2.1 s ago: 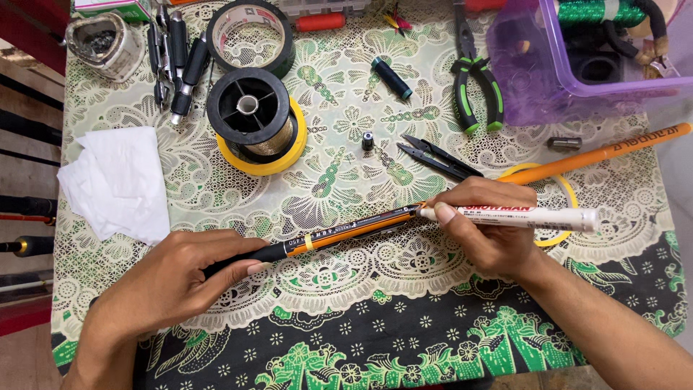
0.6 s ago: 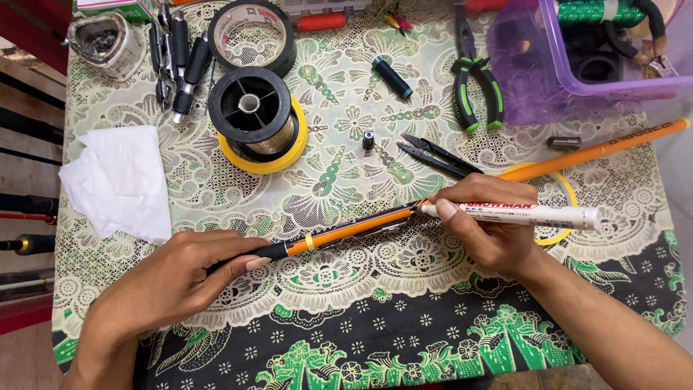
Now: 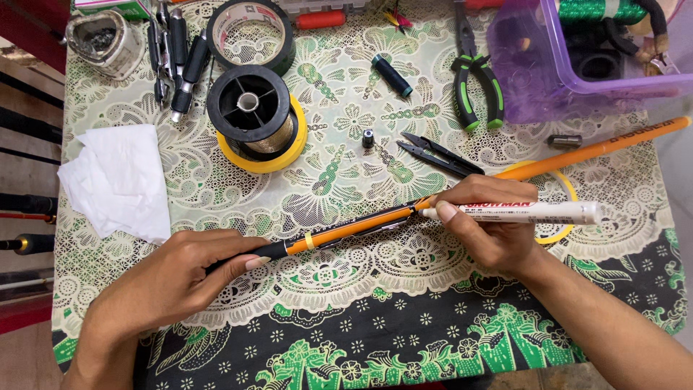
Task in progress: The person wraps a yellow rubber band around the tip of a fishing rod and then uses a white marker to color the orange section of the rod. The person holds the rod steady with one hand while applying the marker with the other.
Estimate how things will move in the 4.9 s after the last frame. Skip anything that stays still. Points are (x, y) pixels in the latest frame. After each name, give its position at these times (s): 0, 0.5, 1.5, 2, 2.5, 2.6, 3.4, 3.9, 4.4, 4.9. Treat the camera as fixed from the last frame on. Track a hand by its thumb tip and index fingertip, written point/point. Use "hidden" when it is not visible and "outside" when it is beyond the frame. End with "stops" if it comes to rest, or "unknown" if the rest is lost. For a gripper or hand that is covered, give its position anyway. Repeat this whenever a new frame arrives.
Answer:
orange fishing rod with black grip: (363, 225) (363, 226) (362, 227) (363, 227) (371, 231) (374, 234) (421, 218) (407, 214) (380, 223) (374, 226)
white Snowman marker: (510, 212) (507, 214) (513, 210) (512, 212) (569, 212) (592, 206) (576, 223) (539, 224) (493, 218) (466, 230)
left hand: (257, 266)/(274, 245) (257, 266)/(274, 245) (257, 266)/(278, 247) (263, 282)/(269, 257) (274, 285)/(281, 259) (276, 284)/(285, 265) (334, 252)/(333, 241) (330, 248)/(332, 214) (329, 247)/(329, 221) (323, 248)/(330, 227)
right hand: (440, 203)/(430, 208) (439, 203)/(428, 204) (444, 205)/(433, 208) (442, 209)/(432, 211) (498, 188)/(484, 175) (525, 182)/(512, 173) (491, 203)/(493, 179) (457, 217)/(454, 197) (405, 229)/(403, 218) (395, 228)/(382, 220)

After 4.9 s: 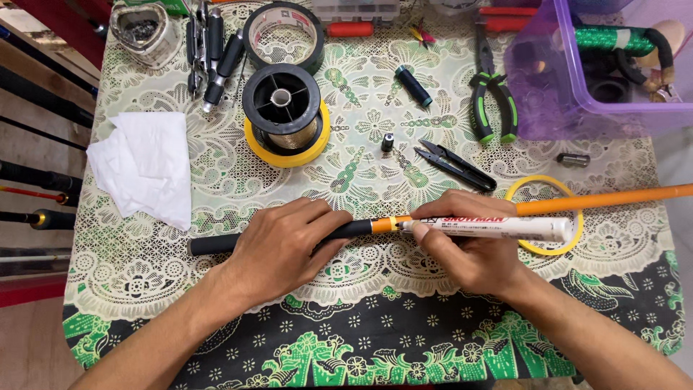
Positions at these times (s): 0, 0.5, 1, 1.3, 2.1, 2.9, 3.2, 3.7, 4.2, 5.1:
white Snowman marker: (486, 227) (477, 239) (476, 241) (475, 242) (476, 241) (476, 238) (483, 235) (476, 244) stops
right hand: (417, 222)/(404, 214) (413, 226)/(400, 218) (410, 226)/(397, 221) (408, 228)/(399, 225) (411, 228)/(398, 224) (413, 227)/(401, 226) (414, 223)/(405, 221) (409, 227)/(398, 223) stops

